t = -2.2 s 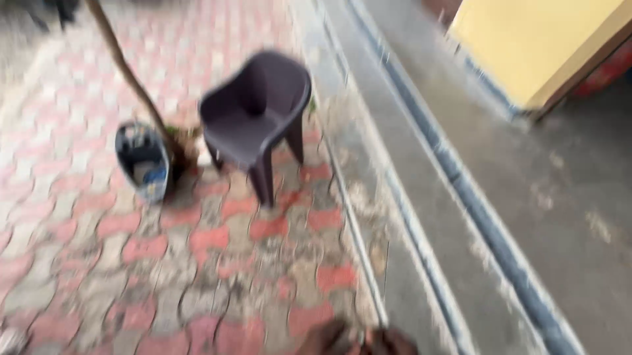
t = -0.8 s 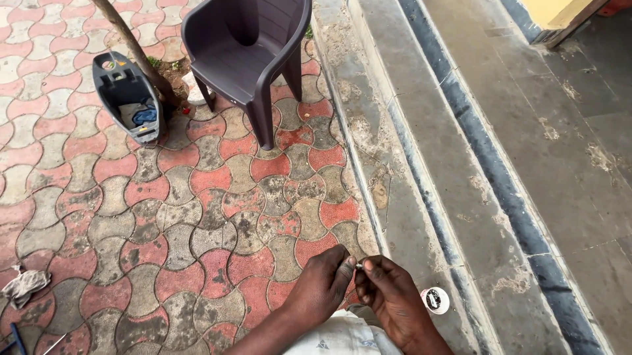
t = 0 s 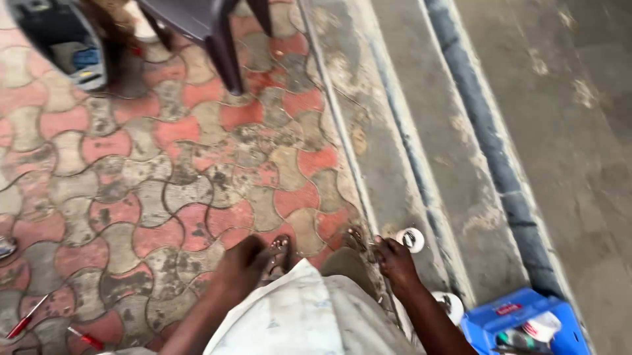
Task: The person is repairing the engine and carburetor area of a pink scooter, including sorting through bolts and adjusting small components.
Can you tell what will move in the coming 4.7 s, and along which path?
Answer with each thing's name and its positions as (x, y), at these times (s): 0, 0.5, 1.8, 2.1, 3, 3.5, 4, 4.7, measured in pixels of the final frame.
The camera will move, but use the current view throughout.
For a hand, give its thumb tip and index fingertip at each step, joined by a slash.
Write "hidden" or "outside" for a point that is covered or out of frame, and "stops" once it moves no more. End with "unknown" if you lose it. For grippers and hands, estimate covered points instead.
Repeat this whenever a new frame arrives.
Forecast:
small silver bolt: (304, 250) (297, 253) outside outside outside outside outside hidden
left hand: (269, 252)/(267, 255) (289, 255)/(295, 251) outside outside outside outside outside outside
right hand: (380, 243)/(379, 251) (448, 260)/(440, 264) outside outside outside outside outside outside

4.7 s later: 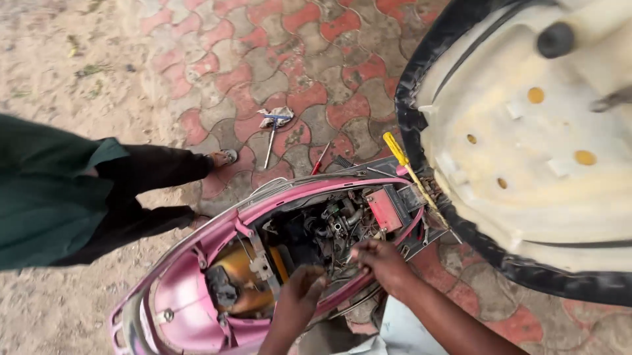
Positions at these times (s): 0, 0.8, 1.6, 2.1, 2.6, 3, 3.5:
left hand: (321, 279)/(323, 271) (344, 200)/(339, 197) (342, 201)/(341, 202) (338, 198)/(330, 187) (337, 201)/(331, 192) stops
right hand: (354, 255)/(354, 255) (360, 189)/(360, 188) (351, 197)/(350, 192) (351, 194)/(350, 192) (353, 195)/(352, 194) (351, 198)/(350, 196) (352, 193)/(350, 191)

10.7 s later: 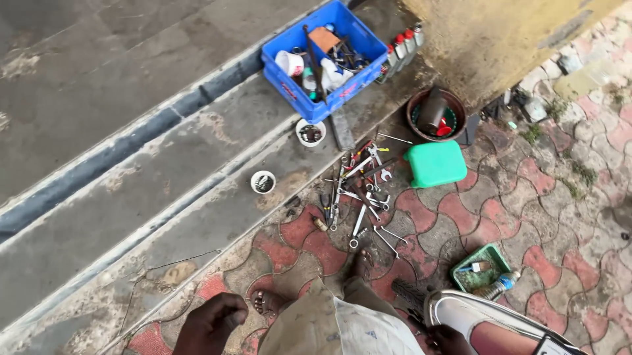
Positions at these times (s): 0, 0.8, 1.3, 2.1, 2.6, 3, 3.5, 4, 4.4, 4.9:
small silver bolt: hidden hidden hidden (315, 161) (304, 139) (302, 138) (300, 137) (302, 140) (299, 145) (291, 143)
left hand: (242, 314)/(242, 310) (341, 311)/(339, 308) unknown
right hand: (432, 328)/(427, 328) (477, 285)/(467, 286) unknown

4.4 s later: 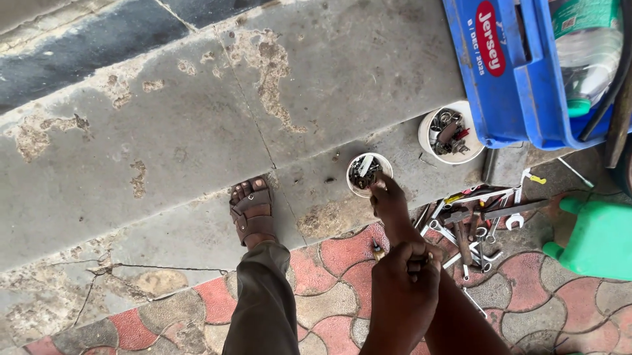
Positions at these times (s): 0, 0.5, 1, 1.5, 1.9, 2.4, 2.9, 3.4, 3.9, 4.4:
small silver bolt: (427, 256) (411, 245) (411, 245) (405, 242) (398, 245) (410, 254) (452, 268) (450, 271) (411, 258) (400, 254)
small metal washer: hidden hidden hidden hidden hidden (469, 268) (453, 267) (444, 275) hidden hidden
left hand: (434, 260)/(435, 256) (418, 248)/(421, 244) (420, 248)/(421, 245) (412, 247)/(414, 240) (405, 251)/(406, 236) (414, 256)/(413, 240) (445, 264)/(448, 257) (451, 268)/(452, 256) (415, 253)/(414, 253) (389, 236)/(391, 243)
right hand: (375, 188)/(376, 175) (367, 198)/(365, 187) (370, 167)/(372, 171) (378, 165)/(380, 168) (400, 190)/(406, 188) (454, 264)/(462, 256) (454, 277)/(461, 268) (449, 293)/(451, 273) (417, 268)/(416, 250) (365, 188)/(374, 174)

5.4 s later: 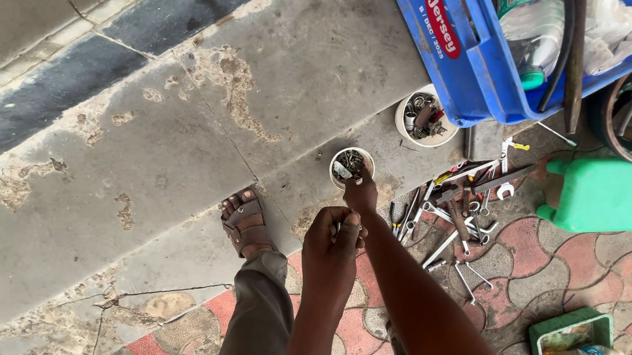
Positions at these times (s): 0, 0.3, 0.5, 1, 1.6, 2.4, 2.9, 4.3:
small silver bolt: (339, 227) (340, 227) (340, 226) (339, 222) (343, 225) (321, 216) (320, 215) (346, 213)
wide white tub of spare parts: (427, 116) (427, 116) (427, 116) (427, 116) (427, 116) (427, 116) (427, 116) (397, 148)
left hand: (353, 215)/(358, 221) (355, 216)/(358, 221) (356, 214)/(360, 220) (356, 213)/(359, 216) (359, 215)/(364, 219) (331, 206)/(337, 208) (332, 203)/(339, 207) (342, 201)/(351, 208)
right hand: (347, 181)/(355, 166) (329, 192)/(335, 172) (335, 195)/(341, 179) (330, 175)/(335, 169) (334, 193)/(336, 182) (357, 193)/(342, 176) (359, 190)/(366, 166) (382, 185)/(387, 161)

